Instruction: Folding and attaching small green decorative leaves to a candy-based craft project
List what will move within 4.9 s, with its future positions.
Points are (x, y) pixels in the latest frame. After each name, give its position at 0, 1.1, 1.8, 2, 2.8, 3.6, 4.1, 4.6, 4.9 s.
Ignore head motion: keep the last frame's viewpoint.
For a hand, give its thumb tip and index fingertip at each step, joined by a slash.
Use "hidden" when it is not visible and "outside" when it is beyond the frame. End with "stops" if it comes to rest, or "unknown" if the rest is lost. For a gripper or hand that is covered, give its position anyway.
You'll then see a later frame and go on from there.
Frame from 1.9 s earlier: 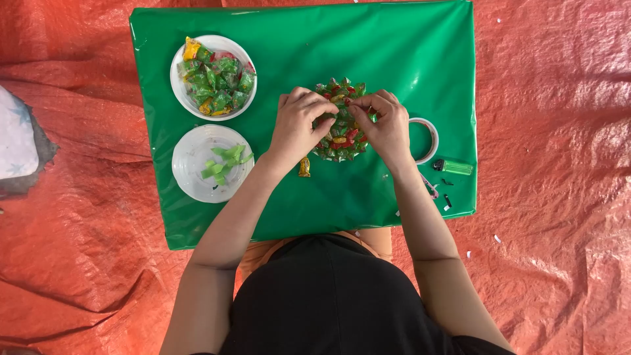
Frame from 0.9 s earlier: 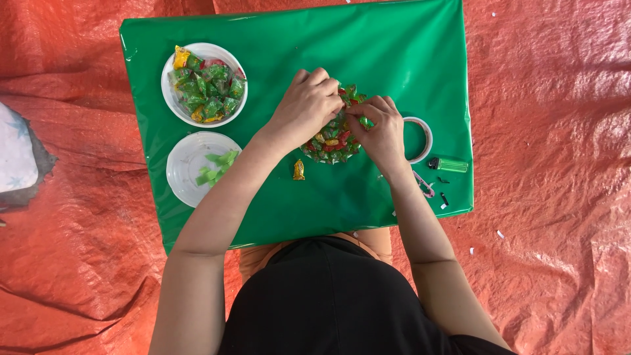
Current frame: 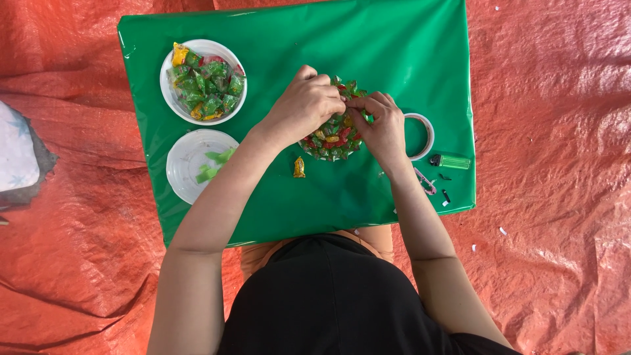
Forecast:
left hand: (337, 106)/(331, 111) (335, 116)/(340, 113) (337, 113)/(343, 108) (336, 110)/(339, 108) (308, 112)/(313, 105) (317, 123)/(316, 108) (318, 126)/(318, 111) (312, 119)/(311, 112) (313, 120)/(311, 112)
right hand: (349, 108)/(347, 104) (352, 107)/(350, 104) (351, 111)/(349, 107) (351, 111)/(348, 107) (355, 108)/(352, 103) (324, 103)/(323, 100) (324, 105)/(325, 106) (328, 104)/(329, 105) (329, 104)/(330, 105)

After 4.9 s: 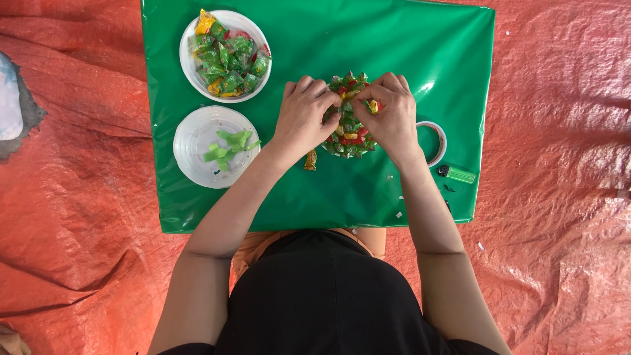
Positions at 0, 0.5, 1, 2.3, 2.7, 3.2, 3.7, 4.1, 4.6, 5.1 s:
small green wrapped candy: hidden hidden hidden (352, 179) (329, 185) (319, 184) stops
green wrapped candy: hidden hidden hidden hidden (213, 69) (204, 61) (314, 155) (362, 147) (353, 102) (377, 84)
left hand: (336, 114)/(336, 106) (336, 112)/(335, 106) (341, 113)/(344, 105) (233, 65)/(232, 60) (218, 77)/(211, 59) (193, 69)/(190, 64) (304, 161)/(301, 153) (329, 158)/(330, 149) (339, 115)/(342, 103) (349, 104)/(352, 96)
right hand: (356, 100)/(358, 101) (351, 99)/(353, 102) (357, 101)/(359, 104) (353, 173)/(353, 171) (330, 178)/(327, 172) (325, 176)/(319, 167) (329, 156)/(328, 149) (376, 148)/(380, 150) (368, 97)/(371, 99) (398, 82)/(398, 85)

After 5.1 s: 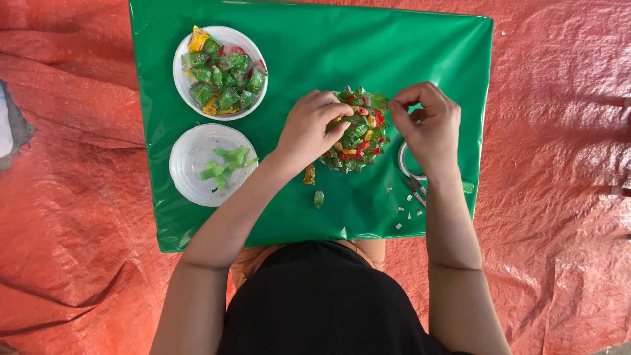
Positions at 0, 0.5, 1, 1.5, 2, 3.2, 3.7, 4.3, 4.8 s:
green wrapped candy: (375, 102) (381, 113) (356, 124) (348, 125) hidden (352, 127) stops
green wrapped candy: hidden hidden hidden hidden hidden hidden (200, 77) (207, 70) (322, 166)
left hand: (346, 122)/(350, 114) (349, 120)/(353, 117) (347, 115)/(350, 114) (347, 112)/(352, 110) (346, 113)/(351, 112) (329, 130)/(340, 115) (188, 77)/(180, 75) (211, 78)/(202, 72) (318, 168)/(326, 158)
right hand: (396, 102)/(397, 106) (401, 124)/(398, 114) (368, 122)/(367, 122) (353, 122)/(355, 123) (349, 124)/(351, 125) (380, 128)/(380, 124) (393, 142)/(392, 141) (382, 145)/(382, 146) (348, 179)/(350, 157)

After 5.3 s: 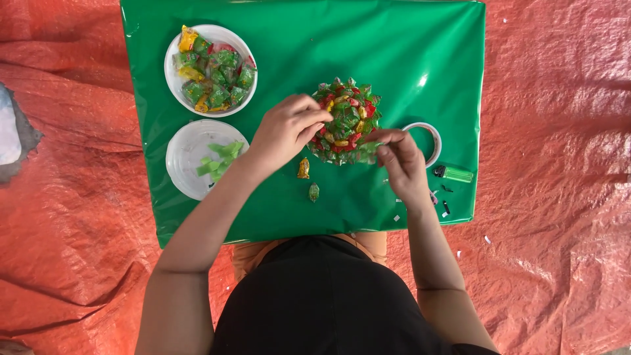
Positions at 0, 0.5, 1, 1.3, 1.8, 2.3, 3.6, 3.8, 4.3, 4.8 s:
green wrapped candy: (345, 117) (346, 119) (327, 144) (317, 158) (301, 180) stops
green wrapped candy: (366, 152) (375, 136) (361, 140) (369, 117) (346, 121) (345, 120) (345, 125) (346, 125) (348, 124) (363, 109)
left hand: (321, 122)/(328, 120) (329, 124)/(337, 116) (356, 158)/(359, 151) (312, 187)/(313, 190) (315, 145)/(318, 140) (338, 123)/(349, 111) (335, 117)/(334, 116) (329, 116)/(331, 117) (328, 122)/(329, 115) (330, 122)/(329, 115)
right hand: (377, 145)/(375, 143) (387, 128)/(387, 125) (366, 141)/(366, 129) (390, 122)/(380, 116) (361, 122)/(346, 115) (362, 123)/(353, 118) (357, 126)/(352, 121) (356, 127)/(353, 121) (357, 129)/(353, 118) (372, 114)/(372, 98)

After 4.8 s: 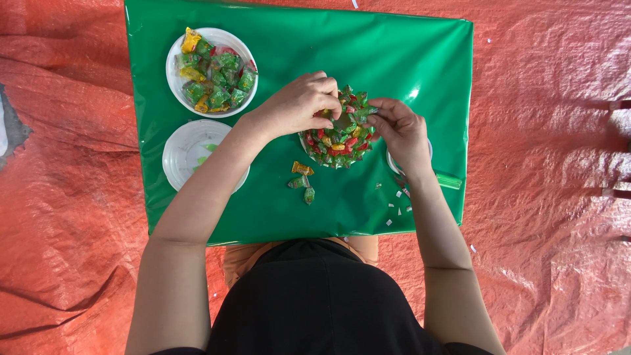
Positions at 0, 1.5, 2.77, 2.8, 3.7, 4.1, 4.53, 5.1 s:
green wrapped candy: (298, 182) (298, 182) (298, 182) (298, 182) (298, 182) (294, 186) (356, 138) (348, 119)
green wrapped candy: (362, 114) (337, 122) (342, 124) (342, 124) hidden hidden hidden hidden
left hand: (330, 126)/(329, 119) (330, 127)/(330, 119) (328, 126)/(331, 119) (328, 126)/(330, 120) (342, 108)/(343, 109) (350, 107)/(345, 108) stops
right hand: (370, 119)/(371, 104) (345, 118)/(343, 114) (360, 112)/(363, 111) (365, 112)/(369, 111) (314, 183)/(310, 178) (294, 191)/(295, 182) (361, 139)/(359, 132) (356, 124)/(358, 113)

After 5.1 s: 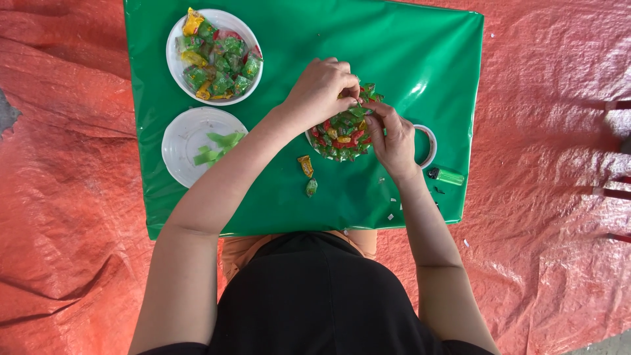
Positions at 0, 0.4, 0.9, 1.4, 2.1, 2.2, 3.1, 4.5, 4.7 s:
left hand: (357, 100)/(354, 97) (355, 100)/(352, 98) (357, 100)/(353, 99) (355, 100)/(353, 99) (342, 126)/(341, 121) (341, 125)/(341, 121) (346, 109)/(352, 105) (335, 102)/(338, 100) (332, 105)/(335, 102)
right hand: (365, 117)/(367, 106) (362, 119)/(365, 116) (364, 115)/(366, 112) (360, 111)/(354, 106) (361, 108)/(358, 105) (360, 110)/(356, 108) (361, 113)/(356, 90) (366, 108)/(361, 102) (358, 110)/(357, 107)

